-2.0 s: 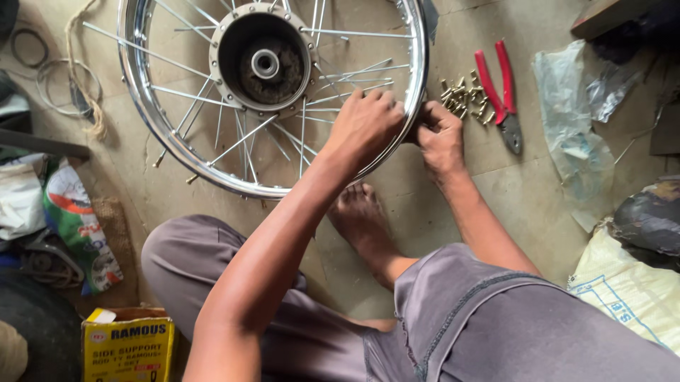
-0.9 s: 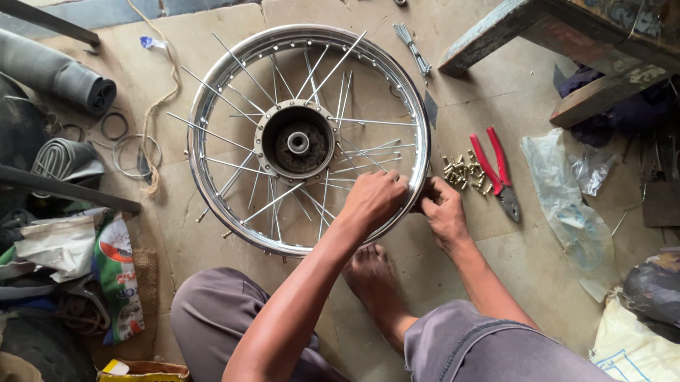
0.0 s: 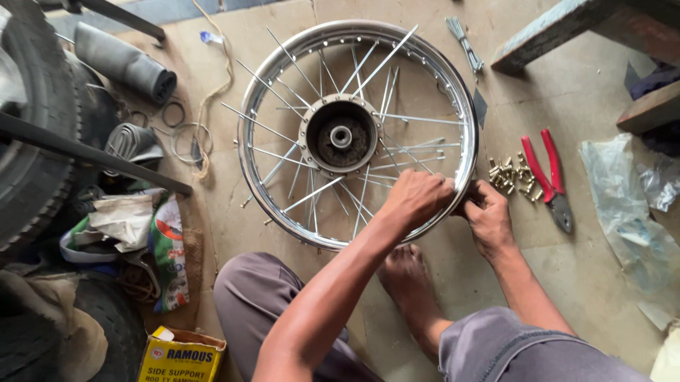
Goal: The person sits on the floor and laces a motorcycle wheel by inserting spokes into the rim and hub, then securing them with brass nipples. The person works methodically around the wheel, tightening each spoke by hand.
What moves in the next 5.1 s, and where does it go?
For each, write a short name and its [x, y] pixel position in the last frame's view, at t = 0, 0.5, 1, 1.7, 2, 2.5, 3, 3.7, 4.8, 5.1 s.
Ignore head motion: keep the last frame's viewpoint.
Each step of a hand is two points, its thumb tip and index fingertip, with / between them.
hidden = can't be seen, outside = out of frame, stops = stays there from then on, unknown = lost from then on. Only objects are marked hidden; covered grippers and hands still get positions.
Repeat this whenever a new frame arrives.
chrome spoked motorcycle wheel: [344, 136] [344, 137] [345, 137] [343, 140] [340, 139] [340, 137] [335, 138] stops
left hand: [447, 196]/[439, 193] [445, 196]/[444, 182] [435, 186]/[442, 181] [423, 204]/[423, 185] [442, 210]/[440, 199] [433, 204]/[438, 197] [390, 236]/[381, 236] [385, 170]/[396, 161] [397, 167]/[393, 159] [398, 167]/[397, 159]
right hand: [459, 196]/[456, 189] [458, 195]/[457, 187] [459, 196]/[460, 184] [450, 212]/[457, 203] [451, 212]/[452, 200] [460, 203]/[449, 183] [419, 246]/[413, 234] [421, 191]/[421, 177] [481, 165]/[485, 161] [473, 158]/[475, 152]

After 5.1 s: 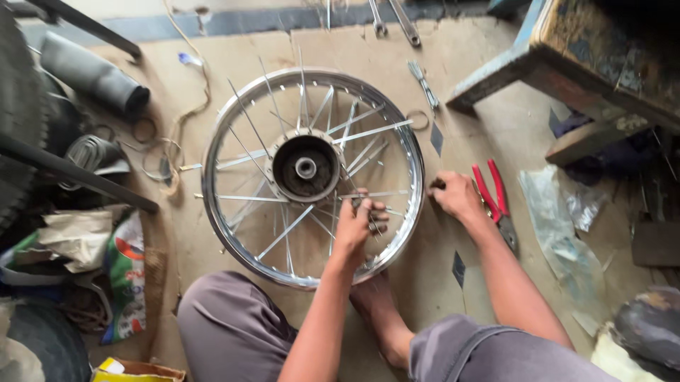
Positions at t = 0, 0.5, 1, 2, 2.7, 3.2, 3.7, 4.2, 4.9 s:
left hand: [367, 200]/[366, 192] [371, 207]/[368, 196] [371, 207]/[369, 197] [373, 206]/[370, 199] [379, 202]/[377, 197] [376, 202]/[373, 194] [377, 202]/[374, 196] [377, 204]/[377, 201] [393, 218]/[379, 206]
right hand: [432, 192]/[434, 186] [397, 264]/[397, 258] [400, 260]/[395, 255] [393, 262]/[395, 256] [400, 242]/[412, 229] [400, 239]/[417, 228] [398, 242]/[415, 222] [410, 239]/[416, 224] [409, 222]/[409, 221]

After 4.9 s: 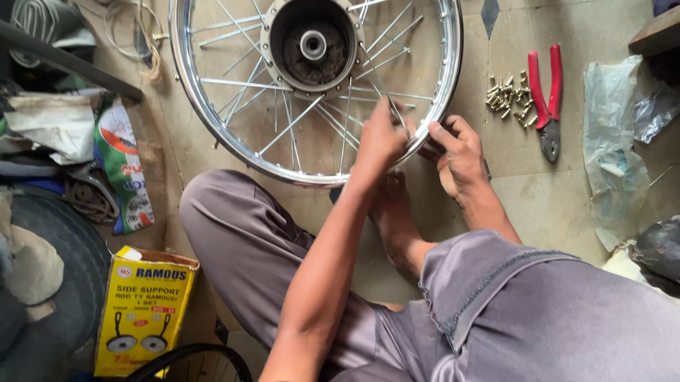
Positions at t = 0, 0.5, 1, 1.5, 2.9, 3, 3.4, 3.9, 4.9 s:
brass spoke nipple: hidden hidden hidden hidden [504, 130] [504, 132] [457, 106] hidden hidden
left hand: [415, 119]/[401, 104] [414, 126]/[389, 109] [411, 129]/[390, 112] [415, 124]/[391, 102] [419, 99]/[414, 97] [418, 98]/[417, 97] [419, 98]/[421, 99] [421, 97]/[423, 97] [429, 99]/[412, 96]
right hand: [434, 125]/[434, 124] [437, 130]/[441, 129] [436, 130]/[438, 128] [435, 130]/[437, 130] [509, 118]/[511, 104] [519, 117]/[518, 103] [449, 111]/[463, 93] [450, 111]/[474, 87] [452, 104]/[453, 87]

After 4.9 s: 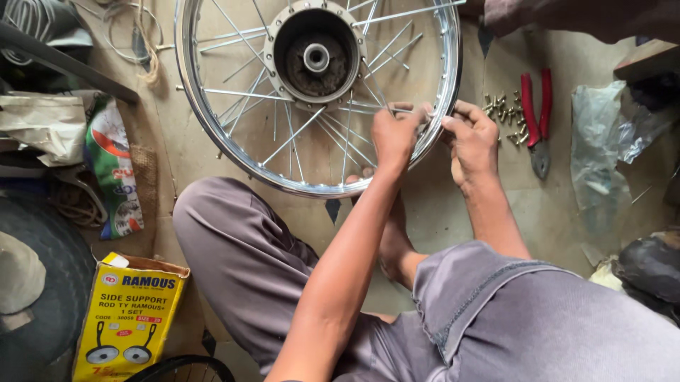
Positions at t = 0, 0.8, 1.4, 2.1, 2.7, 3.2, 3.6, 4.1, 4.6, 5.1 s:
chrome spoked motorcycle wheel: [317, 59] [312, 63] [307, 62] [308, 61] [328, 45] [316, 50] [320, 52] [313, 57] [312, 59] [309, 64]
left hand: [424, 113]/[408, 110] [425, 115]/[403, 103] [421, 112]/[396, 100] [417, 108]/[396, 107] [398, 145]/[381, 141] [333, 139]/[304, 142] [384, 110]/[374, 112] [366, 115]/[363, 113] [368, 125]/[353, 117] [374, 123]/[375, 122]
right hand: [447, 119]/[448, 103] [437, 131]/[438, 121] [433, 134]/[437, 121] [432, 129]/[439, 113] [399, 169]/[404, 146] [406, 132]/[410, 112] [394, 135]/[391, 139] [370, 139]/[376, 130] [445, 110]/[449, 101] [464, 131]/[466, 126]

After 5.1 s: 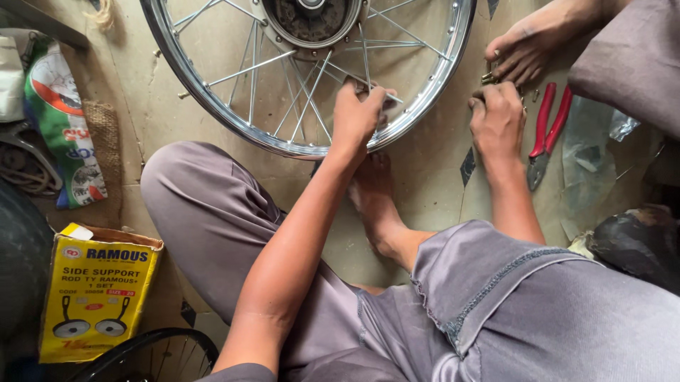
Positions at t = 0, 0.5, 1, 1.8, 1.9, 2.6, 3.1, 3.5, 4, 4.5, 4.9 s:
left hand: [382, 87]/[382, 86] [385, 91]/[390, 92] [386, 92]/[392, 93] [405, 100]/[383, 99] [403, 99]/[381, 101] [397, 100]/[376, 90] [392, 99]/[373, 93] [389, 92]/[372, 89] [376, 109]/[366, 105] [370, 115]/[363, 106] [368, 116]/[362, 109]
right hand: [476, 101]/[478, 95] [418, 122]/[422, 116] [421, 110]/[432, 97] [422, 108]/[420, 105] [432, 108]/[432, 108] [441, 113]/[447, 102] [384, 140]/[379, 137] [379, 138]/[377, 137] [381, 139]/[383, 138] [383, 145]/[384, 142] [382, 147]/[384, 140]

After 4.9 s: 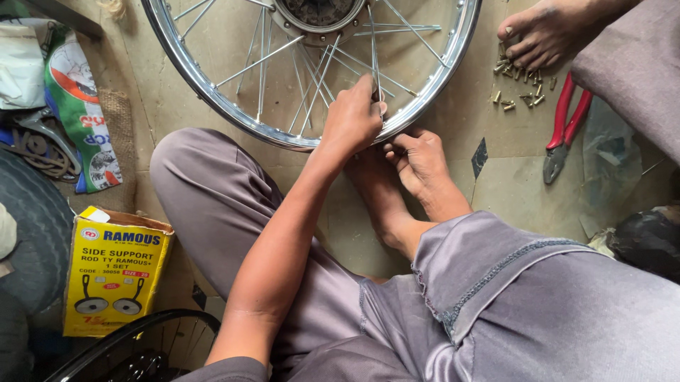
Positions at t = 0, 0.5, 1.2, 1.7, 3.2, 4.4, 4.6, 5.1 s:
chrome spoked motorcycle wheel: [317, 8] [319, 12] [323, 10] [323, 4] [322, 15] [320, 6] outside outside
left hand: [379, 105]/[373, 98] [383, 106]/[375, 99] [386, 106]/[377, 91] [388, 112]/[379, 96] [390, 108]/[375, 80] [384, 107]/[372, 112] [384, 106]/[373, 109] [382, 105]/[368, 105]
right hand: [393, 138]/[395, 131] [395, 135]/[395, 130] [413, 124]/[413, 118] [377, 65]/[388, 54] [379, 67]/[395, 55] [373, 69]/[385, 60] [374, 70]/[390, 57] [376, 73]/[394, 62]

